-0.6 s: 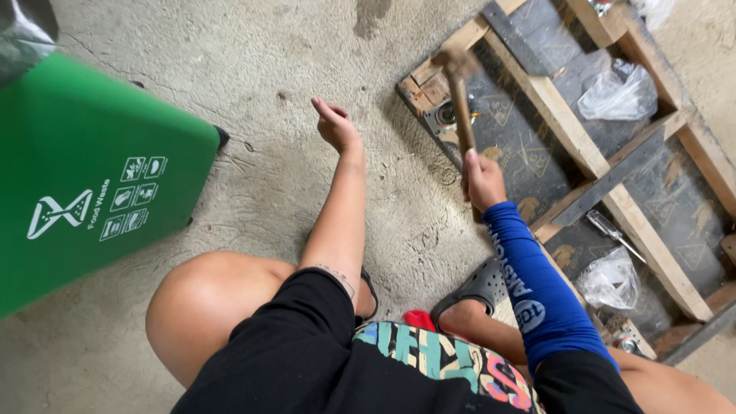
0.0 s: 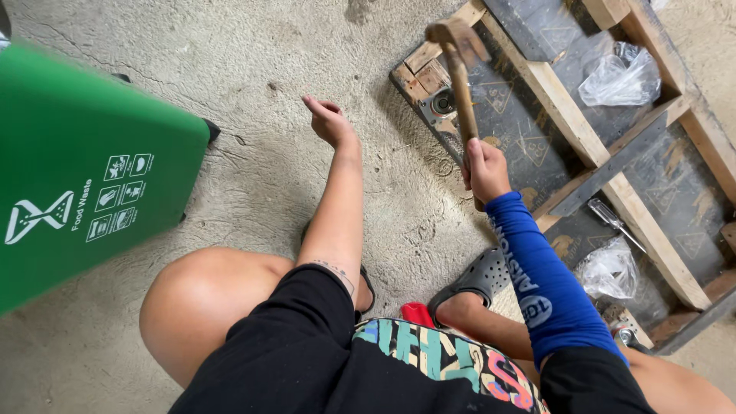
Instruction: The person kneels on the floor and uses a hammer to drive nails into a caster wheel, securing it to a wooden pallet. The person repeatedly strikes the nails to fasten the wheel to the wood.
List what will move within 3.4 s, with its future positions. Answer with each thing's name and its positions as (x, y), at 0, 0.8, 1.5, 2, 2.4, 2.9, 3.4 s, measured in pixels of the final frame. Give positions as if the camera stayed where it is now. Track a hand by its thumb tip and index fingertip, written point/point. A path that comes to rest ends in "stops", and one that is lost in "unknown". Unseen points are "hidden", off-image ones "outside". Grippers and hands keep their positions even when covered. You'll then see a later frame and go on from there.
claw hammer with wooden handle: (463, 98) (446, 129) (464, 208) (428, 181) (434, 189) (420, 195) (409, 196)
small metal nails: hidden hidden hidden (365, 99) (356, 97) (351, 72) (350, 71)
left hand: (298, 92)/(335, 111) (378, 130)/(374, 133) (403, 135)/(397, 132) (371, 85)/(370, 92) (362, 84)/(361, 91) (349, 60)/(351, 67) (347, 60)/(351, 67)
right hand: (473, 144)/(468, 168) (463, 154)/(470, 181) (484, 238)/(494, 245) (449, 205)/(468, 203) (445, 215)/(462, 215) (435, 218)/(450, 220) (425, 222)/(439, 219)

